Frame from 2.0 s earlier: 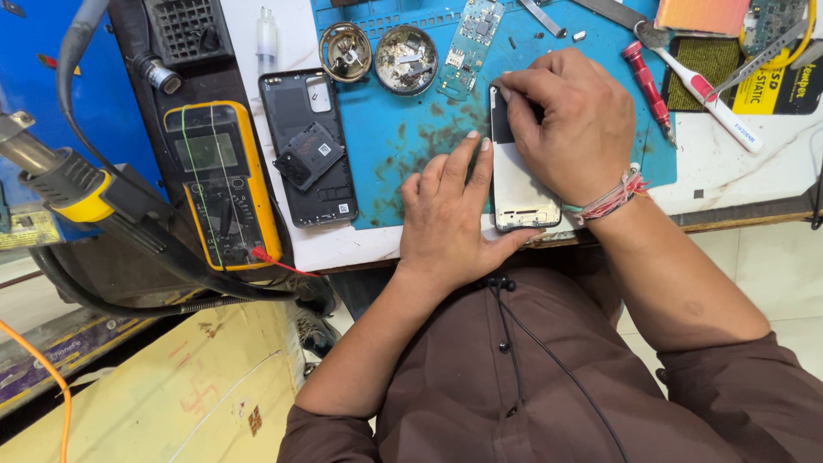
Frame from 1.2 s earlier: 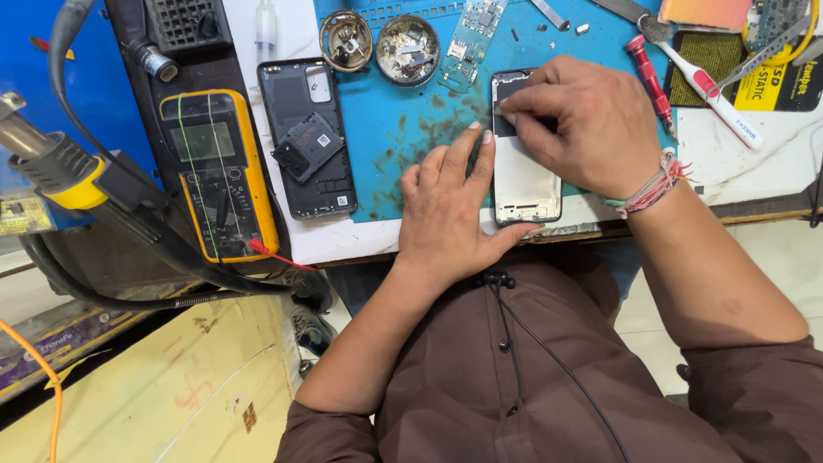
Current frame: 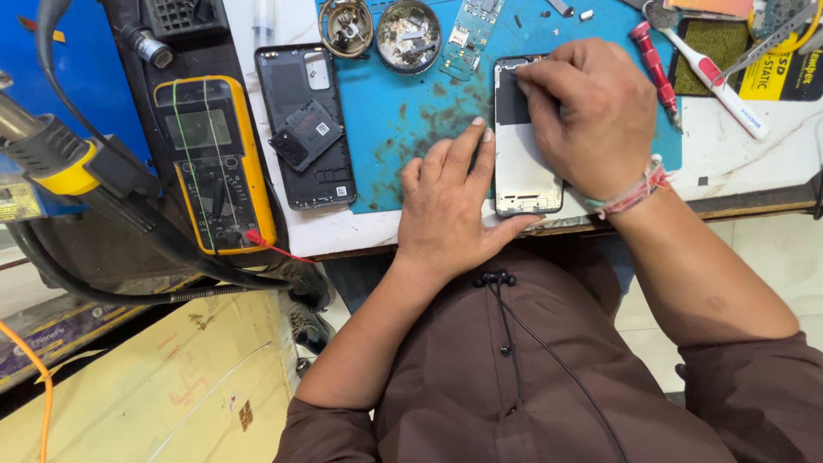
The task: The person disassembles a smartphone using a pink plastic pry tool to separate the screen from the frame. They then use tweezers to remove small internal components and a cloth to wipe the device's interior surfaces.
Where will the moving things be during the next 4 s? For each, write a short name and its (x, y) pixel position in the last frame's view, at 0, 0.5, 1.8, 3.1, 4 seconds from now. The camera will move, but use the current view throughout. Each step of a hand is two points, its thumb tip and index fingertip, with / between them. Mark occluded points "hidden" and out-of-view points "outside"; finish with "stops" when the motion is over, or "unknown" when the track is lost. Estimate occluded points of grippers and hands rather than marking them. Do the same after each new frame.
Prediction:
smartphone frame with black and silver panel: (529, 135) (527, 136) (532, 135) (529, 124) (500, 56)
pink utility knife: hidden hidden (567, 177) (668, 149) (610, 139)
left hand: (537, 223)/(486, 138) (536, 222)/(486, 142) (520, 224)/(487, 142) (478, 205)/(459, 68) (444, 139)/(422, 35)
right hand: (538, 91)/(531, 80) (527, 77)/(517, 67) (523, 202)/(494, 181) (644, 130)/(651, 118) (556, 139)/(579, 103)

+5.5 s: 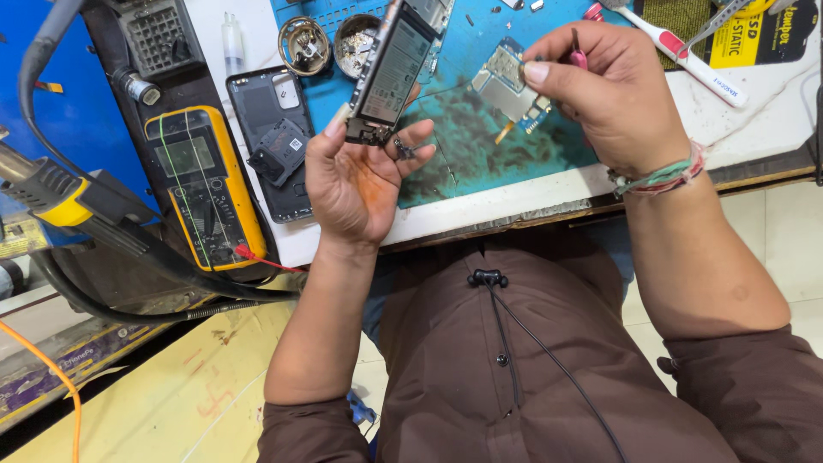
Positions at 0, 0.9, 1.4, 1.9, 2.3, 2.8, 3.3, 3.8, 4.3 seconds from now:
smartphone frame with black and silver panel: (399, 64) (413, 80) (494, 124) (487, 123) (484, 122) (491, 122) (491, 122) (490, 122) (488, 131)
pink utility knife: (580, 57) (590, 42) (595, 33) hidden hidden hidden hidden (516, 161) hidden
left hand: (334, 124)/(382, 79) (408, 172)/(342, 103) (489, 216)/(434, 127) (497, 207)/(422, 145) (494, 205)/(419, 144) (493, 210)/(416, 138) (493, 214)/(410, 137) (494, 213)/(403, 139) (481, 209)/(392, 127)
right hand: (535, 73)/(528, 68) outside (570, 61)/(566, 44) (523, 59)/(516, 51) (519, 59)/(508, 49) (471, 134)/(463, 120) (465, 141)/(460, 129) (464, 156)/(455, 141) (481, 145)/(478, 136)

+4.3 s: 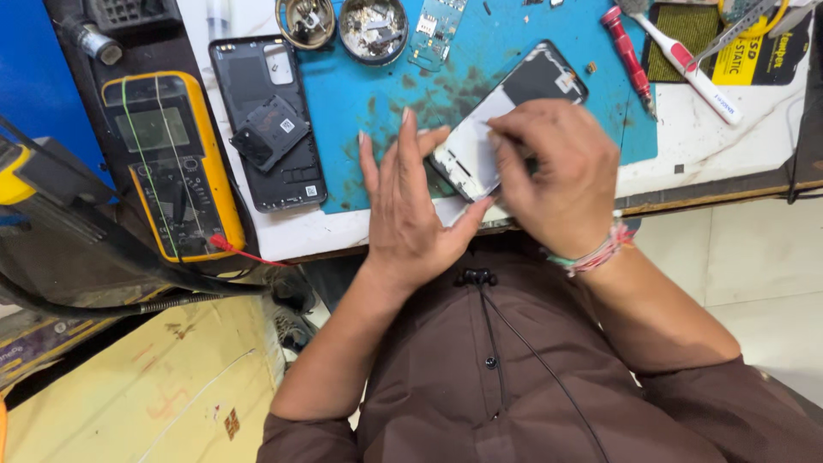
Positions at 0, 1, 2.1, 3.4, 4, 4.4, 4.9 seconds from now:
left hand: (490, 204)/(408, 111) (464, 175)/(433, 121) (461, 176)/(432, 111) (482, 195)/(444, 129) (507, 216)/(479, 138) (499, 220)/(477, 142) (496, 219)/(474, 140)
right hand: (499, 137)/(498, 127) (455, 113)/(453, 105) (459, 148)/(453, 135) (489, 125)/(551, 96) (513, 75)/(504, 46) (490, 65)/(483, 57) (484, 72)/(477, 66)

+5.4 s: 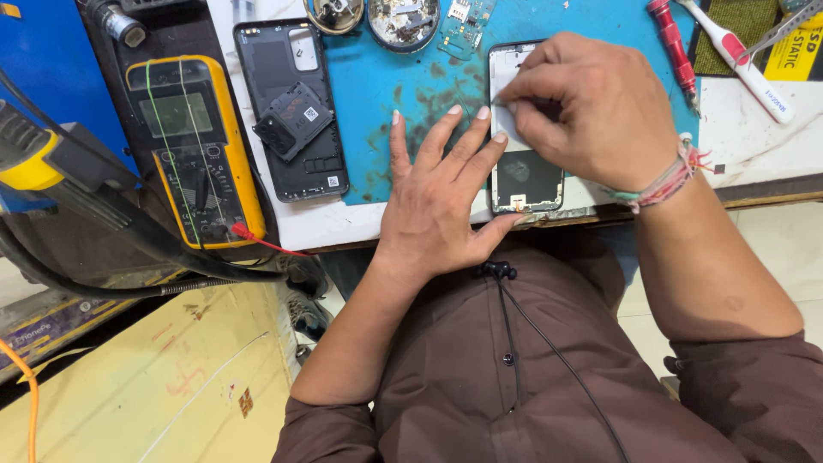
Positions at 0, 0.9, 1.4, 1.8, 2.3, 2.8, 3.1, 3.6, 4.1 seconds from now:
smartphone frame with black and silver panel: (526, 127) (534, 125) (536, 112) (530, 112) (526, 111) (532, 112) (536, 113) (546, 117) (541, 110)
pink utility knife: hidden hidden hidden hidden hidden (597, 97) (586, 156) (597, 134) (640, 137)
left hand: (515, 220)/(500, 137) (518, 221)/(473, 103) (518, 210)/(473, 102) (516, 207)/(473, 101) (515, 207)/(472, 101) (517, 207)/(456, 96) (512, 208)/(456, 97) (519, 209)/(478, 102) (548, 192)/(484, 91)
right hand: (520, 108)/(514, 98) (520, 150)/(514, 140) (536, 98)/(533, 93) (543, 48)/(533, 38) (540, 53)/(525, 43) (540, 117)/(512, 106) (522, 192)/(502, 165) (553, 196)/(520, 181) (611, 154)/(617, 123)

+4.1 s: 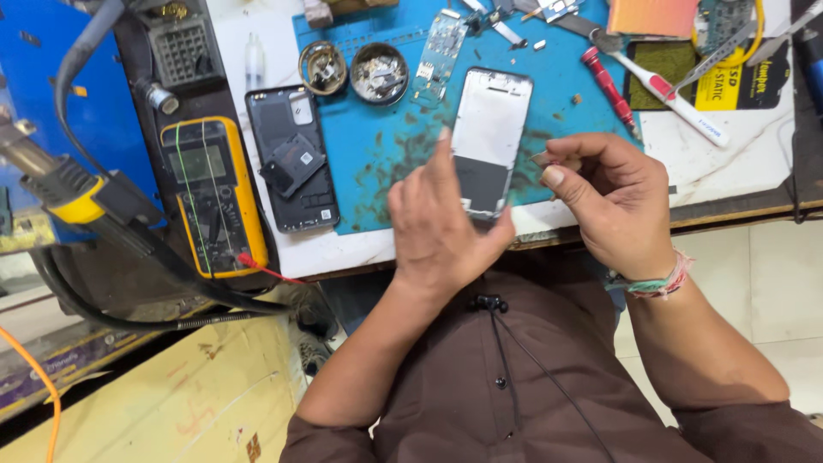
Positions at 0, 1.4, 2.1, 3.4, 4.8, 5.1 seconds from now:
left hand: (507, 211)/(438, 130) (455, 209)/(418, 158) (452, 207)/(421, 158) stops
right hand: (550, 174)/(552, 149) (440, 148)/(438, 137) (437, 151)/(437, 141) stops

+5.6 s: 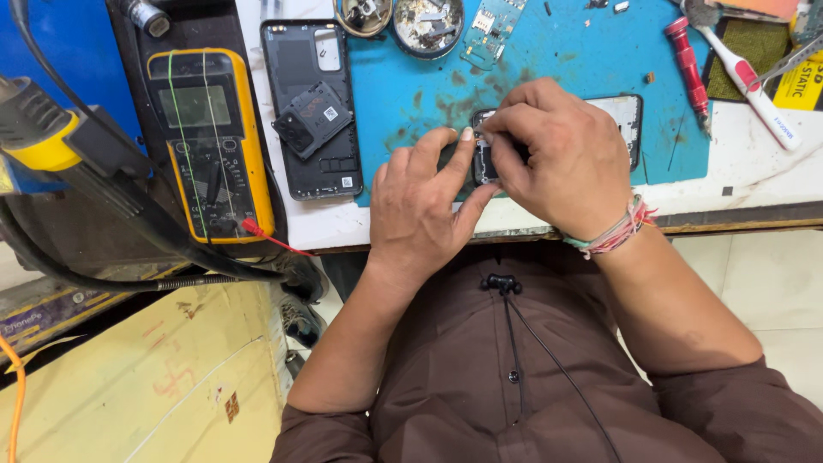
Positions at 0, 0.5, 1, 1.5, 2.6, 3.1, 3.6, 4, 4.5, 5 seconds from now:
metal tweezers: hidden hidden hidden hidden hidden hidden hidden (585, 106) (608, 87) (570, 116)
left hand: (492, 190)/(470, 134) (493, 188)/(470, 134) (496, 190)/(469, 136) (496, 189)/(468, 135) (496, 187)/(452, 132) (456, 165)/(436, 169) (478, 175)/(451, 134) (500, 192)/(467, 133) stops
right hand: (491, 134)/(492, 124) (493, 137)/(495, 126) (502, 114)/(497, 107) (505, 124)/(499, 116) unknown

